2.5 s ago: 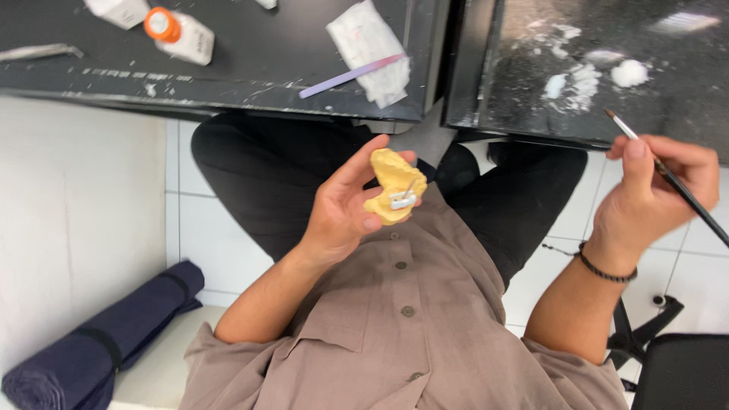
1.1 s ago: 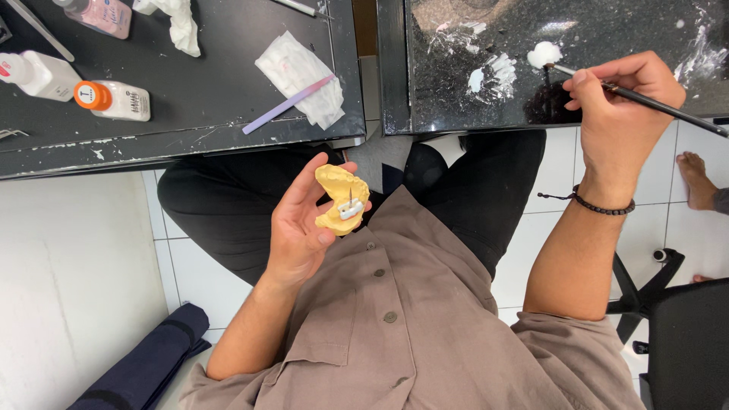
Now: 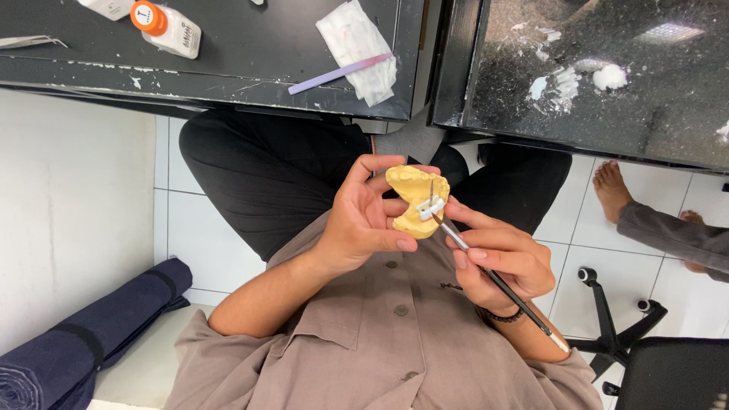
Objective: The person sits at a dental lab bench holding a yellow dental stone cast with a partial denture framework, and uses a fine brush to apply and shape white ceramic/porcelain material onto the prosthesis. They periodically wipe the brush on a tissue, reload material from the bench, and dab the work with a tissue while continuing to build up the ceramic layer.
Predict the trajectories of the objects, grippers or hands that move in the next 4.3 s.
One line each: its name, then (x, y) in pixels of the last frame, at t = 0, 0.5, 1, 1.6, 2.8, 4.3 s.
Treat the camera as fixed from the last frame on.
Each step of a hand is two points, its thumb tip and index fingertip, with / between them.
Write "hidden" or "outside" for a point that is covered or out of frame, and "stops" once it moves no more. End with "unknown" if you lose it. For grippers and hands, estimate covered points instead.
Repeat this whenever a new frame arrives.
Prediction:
yellow dental cast with white ceramic teeth: (418, 200) (425, 206) (432, 209) (370, 210) (410, 203) (408, 203)
fine black-handled brush: (499, 281) (529, 290) (507, 303) (562, 294) (488, 288) (484, 287)
thin metal pin: (432, 191) (445, 219) (447, 211) (348, 169) (424, 194) (426, 196)
left hand: (410, 244)/(402, 160) (417, 262)/(402, 160) (420, 259)/(417, 159) (316, 166)/(420, 190) (413, 253)/(387, 159) (415, 254)/(385, 161)
right hand: (453, 246)/(474, 244) (496, 268)/(518, 266) (468, 273)/(489, 268) (540, 265)/(565, 261) (448, 260)/(469, 255) (439, 252)/(456, 250)

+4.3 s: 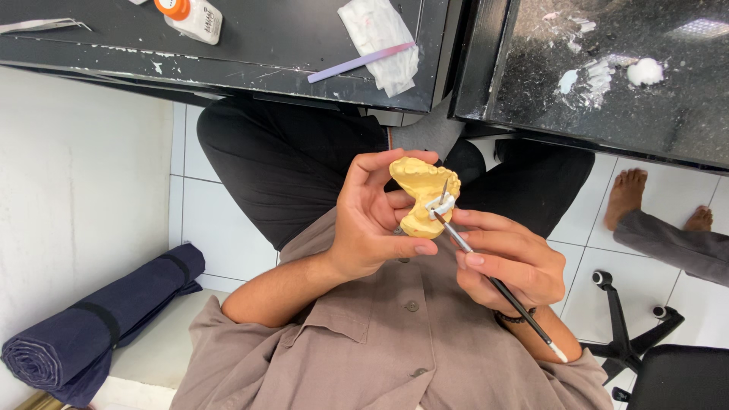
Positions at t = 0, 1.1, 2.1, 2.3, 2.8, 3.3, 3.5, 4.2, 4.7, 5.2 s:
yellow dental cast with white ceramic teeth: (425, 197) (394, 185) (428, 198) stops
fine black-handled brush: (500, 286) outside (521, 286) (515, 283) (506, 285) (515, 292) (516, 296) (510, 296) (507, 299) (503, 301)
thin metal pin: (444, 190) (404, 177) (440, 193) (442, 193) (442, 194) (443, 196) (447, 201) (446, 203) (447, 207) (448, 209)
left hand: (430, 249)/(403, 154) (394, 238)/(373, 141) (427, 250)/(406, 155) (428, 253)/(407, 157) (428, 254)/(407, 156) (427, 255)/(406, 155) (429, 257)/(405, 156) stops
right hand: (454, 249)/(473, 247) outside/(718, 90) (477, 253)/(503, 251) (467, 248)/(491, 246) (456, 247)/(482, 248) (468, 258)/(494, 255) (472, 258)/(497, 254) (465, 253)/(491, 251) (462, 260)/(488, 257) (458, 263)/(486, 260)

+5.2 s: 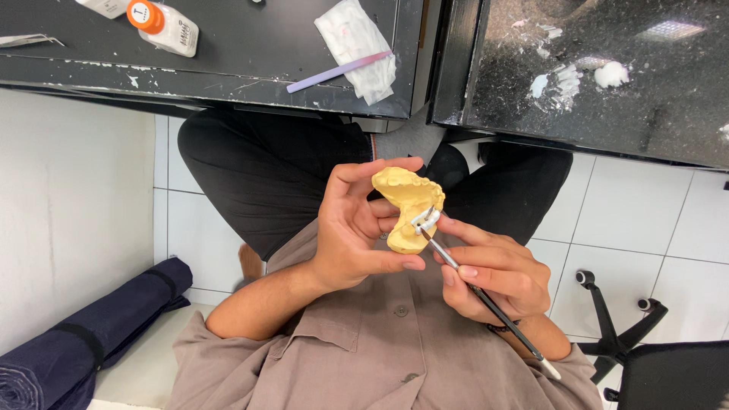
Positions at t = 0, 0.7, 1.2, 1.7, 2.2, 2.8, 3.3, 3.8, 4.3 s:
yellow dental cast with white ceramic teeth: (410, 208) (408, 207) (406, 206) (408, 211) (387, 192) (389, 197) (392, 199) (395, 200) (396, 206)
fine black-handled brush: (487, 302) (485, 305) (546, 302) (543, 279) (500, 237) (512, 239) (525, 251) (513, 249) (507, 245)
thin metal pin: (431, 213) (437, 220) (443, 225) (442, 235) (420, 208) (422, 212) (425, 222) (419, 222) (416, 226)
right hand: (443, 266)/(469, 262) (440, 267)/(467, 265) (485, 265)/(504, 259) (478, 250)/(497, 249) (432, 221)/(458, 203) (441, 216)/(474, 210) (445, 223)/(484, 223) (435, 221)/(471, 223) (431, 222)/(463, 224)

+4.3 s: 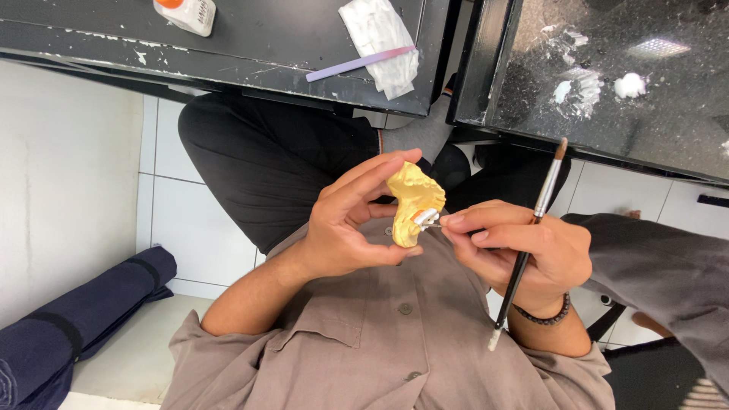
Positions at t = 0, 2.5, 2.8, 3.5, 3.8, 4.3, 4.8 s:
yellow dental cast with white ceramic teeth: (415, 203) (453, 203) (453, 196) (434, 212) (434, 218) (420, 223) (422, 229)
fine black-handled brush: (527, 246) (502, 228) (499, 220) (481, 222) (479, 224) (473, 226) (487, 234)
white plaster opposing dental cast: hidden hidden hidden (473, 175) (464, 179) (447, 191) (456, 199)
thin metal pin: (435, 224) (461, 202) (457, 194) hidden hidden hidden hidden
right hand: (449, 220)/(484, 224) (437, 207)/(480, 180) (436, 201)/(478, 172) (433, 203)/(463, 173) (433, 204)/(460, 178) (421, 210)/(454, 175) (421, 216)/(456, 186)

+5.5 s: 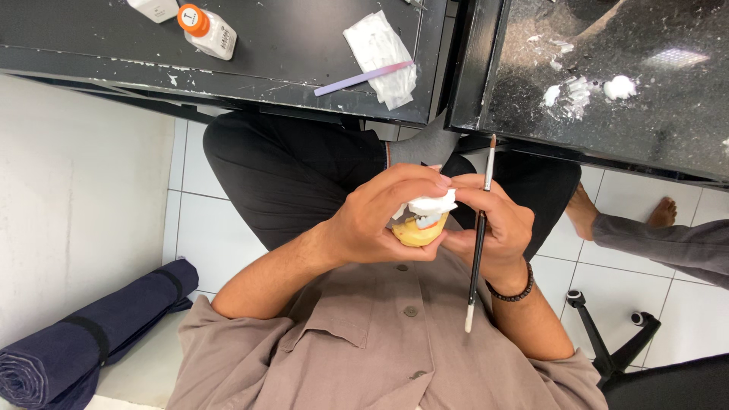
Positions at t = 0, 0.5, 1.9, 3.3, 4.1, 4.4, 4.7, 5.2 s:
yellow dental cast with white ceramic teeth: (418, 230) (417, 235) (421, 240) (414, 232) (415, 231) (415, 231) (417, 235) (410, 182)
fine black-handled brush: (480, 233) (483, 240) (491, 242) (503, 300) (484, 300) (484, 300) (499, 308) (547, 305)
white plaster opposing dental cast: (431, 204) (437, 205) (440, 209) (438, 198) (436, 193) (436, 193) (439, 199) (445, 209)
left hand: (443, 234)/(444, 187) (444, 238)/(445, 186) (452, 241)/(447, 194) (447, 224)/(444, 187) (446, 220)/(440, 180) (445, 219)/(440, 179) (439, 209)/(448, 188) (435, 214)/(460, 213)
right hand: (423, 223)/(451, 187) (423, 230)/(460, 194) (430, 223)/(468, 201) (453, 244)/(470, 247) (442, 250)/(465, 250) (441, 250)/(464, 250) (450, 254)/(469, 255) (459, 252)/(480, 255)

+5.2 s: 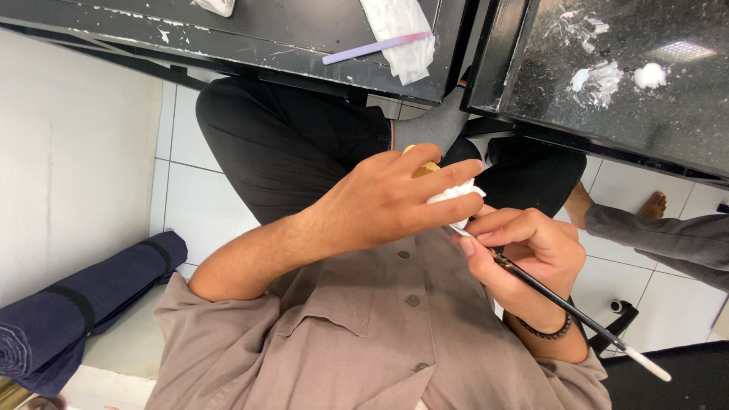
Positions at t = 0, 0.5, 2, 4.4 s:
yellow dental cast with white ceramic teeth: (421, 165) (422, 167) (424, 171) (353, 160)
fine black-handled brush: (555, 298) (557, 299) (582, 292) hidden
white plaster opposing dental cast: (457, 196) (456, 197) (457, 203) (366, 130)
left hand: (445, 200)/(472, 200) (442, 205)/(471, 203) (442, 207)/(472, 209) (378, 156)/(375, 115)

